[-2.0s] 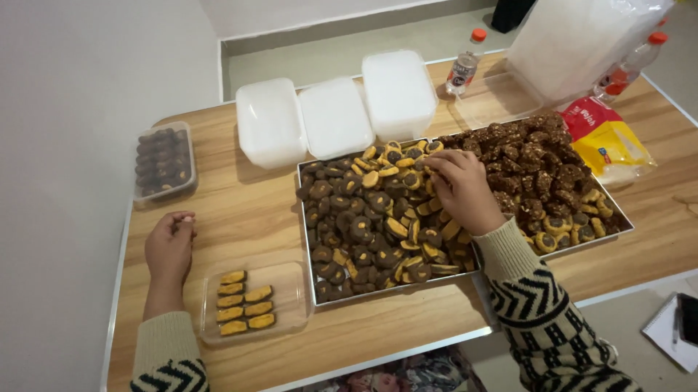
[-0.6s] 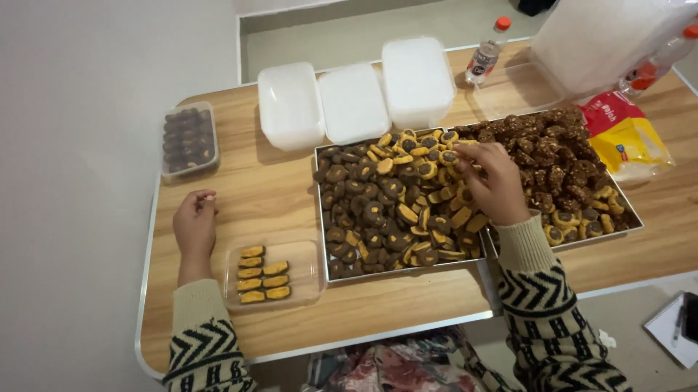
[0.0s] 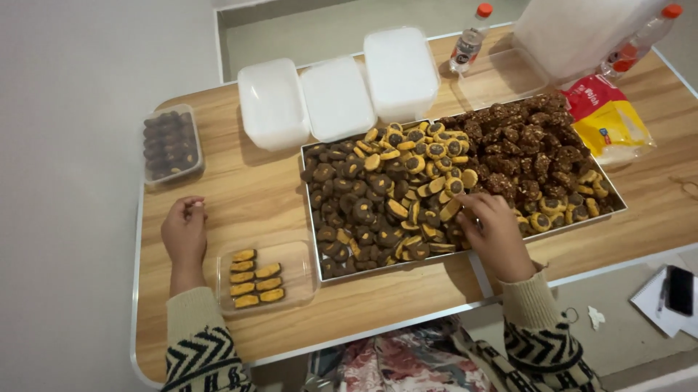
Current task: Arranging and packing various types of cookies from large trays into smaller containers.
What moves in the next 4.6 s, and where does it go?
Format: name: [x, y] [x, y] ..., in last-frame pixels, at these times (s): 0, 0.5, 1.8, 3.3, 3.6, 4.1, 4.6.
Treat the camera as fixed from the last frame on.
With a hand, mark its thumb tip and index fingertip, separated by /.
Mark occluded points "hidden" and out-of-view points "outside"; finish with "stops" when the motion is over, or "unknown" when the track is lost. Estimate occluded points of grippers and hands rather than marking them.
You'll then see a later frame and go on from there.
right hand: [459, 217]/[454, 199] [429, 229]/[428, 205] [347, 249]/[342, 245] [458, 217]/[453, 203] [459, 223]/[455, 204] [453, 209]/[455, 193] [474, 222]/[474, 212]

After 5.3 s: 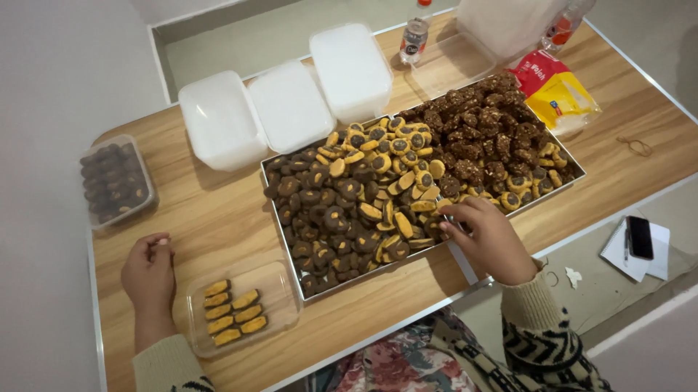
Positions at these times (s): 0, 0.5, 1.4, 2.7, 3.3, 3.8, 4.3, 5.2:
oblong yellow chocolate-dipped cookie: hidden hidden hidden [376, 210] [271, 258] [250, 274] [251, 280] [245, 285]
right hand: [441, 225]/[438, 210] [414, 233]/[413, 224] [395, 227]/[384, 212] [383, 221]/[381, 204] [283, 265]/[277, 251] [263, 276]/[257, 268] [260, 273]/[255, 273] [269, 292]/[249, 279]

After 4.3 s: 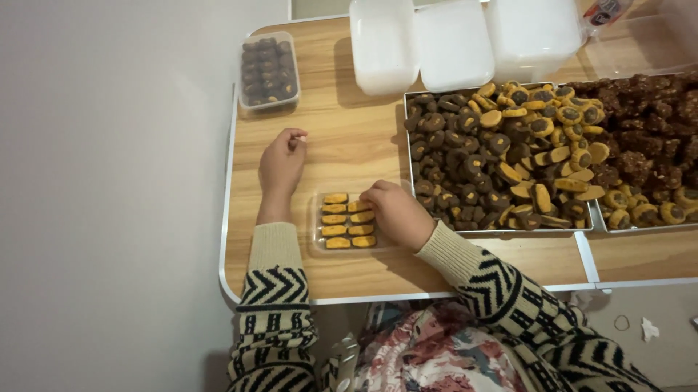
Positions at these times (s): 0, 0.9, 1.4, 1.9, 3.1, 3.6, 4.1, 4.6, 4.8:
oblong yellow chocolate-dipped cookie: hidden hidden hidden hidden hidden [537, 167] [545, 151] [562, 147] [567, 142]
right hand: [370, 202]/[363, 201] [377, 221]/[361, 203] [378, 220]/[361, 204] [379, 225]/[366, 204] [524, 175]/[531, 162] [527, 173]/[531, 165] [554, 164]/[557, 144] [563, 161]/[580, 140] [570, 153]/[587, 137]

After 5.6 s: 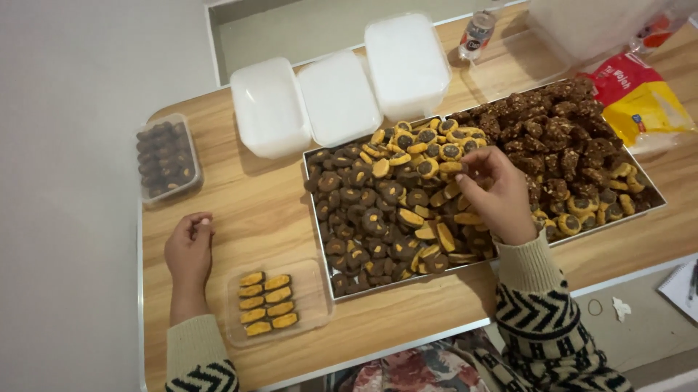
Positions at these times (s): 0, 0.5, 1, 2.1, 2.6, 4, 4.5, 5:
oblong yellow chocolate-dipped cookie: [452, 168] [456, 178] [454, 184] [452, 184] [451, 185] [451, 185] hidden hidden
right hand: [461, 177]/[466, 161] [468, 185]/[465, 170] [464, 189]/[459, 178] [461, 187]/[461, 181] [460, 188]/[458, 179] [459, 189]/[458, 179] [427, 208]/[419, 216] [426, 214]/[431, 218]

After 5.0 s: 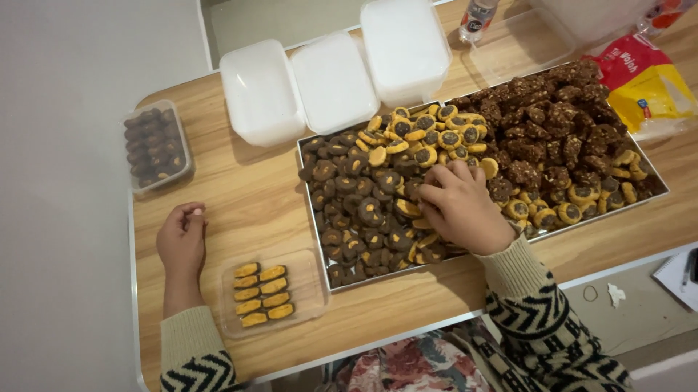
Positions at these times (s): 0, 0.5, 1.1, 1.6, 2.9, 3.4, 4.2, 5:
oblong yellow chocolate-dipped cookie: hidden hidden [420, 193] [426, 192] [423, 193] [423, 190] [424, 186] [352, 213]
right hand: [423, 202]/[428, 207] [430, 213]/[437, 206] [425, 197]/[420, 193] [434, 200]/[430, 189] [431, 202]/[422, 189] [429, 199]/[421, 183] [429, 193]/[422, 183] [362, 223]/[360, 215]

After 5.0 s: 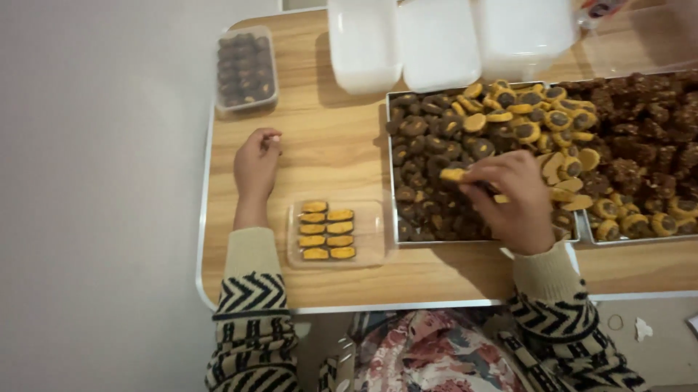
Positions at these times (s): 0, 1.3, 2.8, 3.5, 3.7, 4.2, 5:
oblong yellow chocolate-dipped cookie: [455, 174] [351, 203] [338, 210] stops
left hand: [276, 140]/[279, 135] [277, 145]/[283, 137] [269, 141]/[273, 134] [259, 146]/[262, 140] [261, 146]/[264, 140] [265, 144]/[269, 139] [267, 146]/[272, 142]
right hand: [460, 187]/[463, 178] [371, 209]/[365, 204] [477, 153]/[466, 141] [576, 147]/[568, 134] [585, 147]/[577, 132] [561, 161]/[561, 142] [541, 184]/[551, 146]

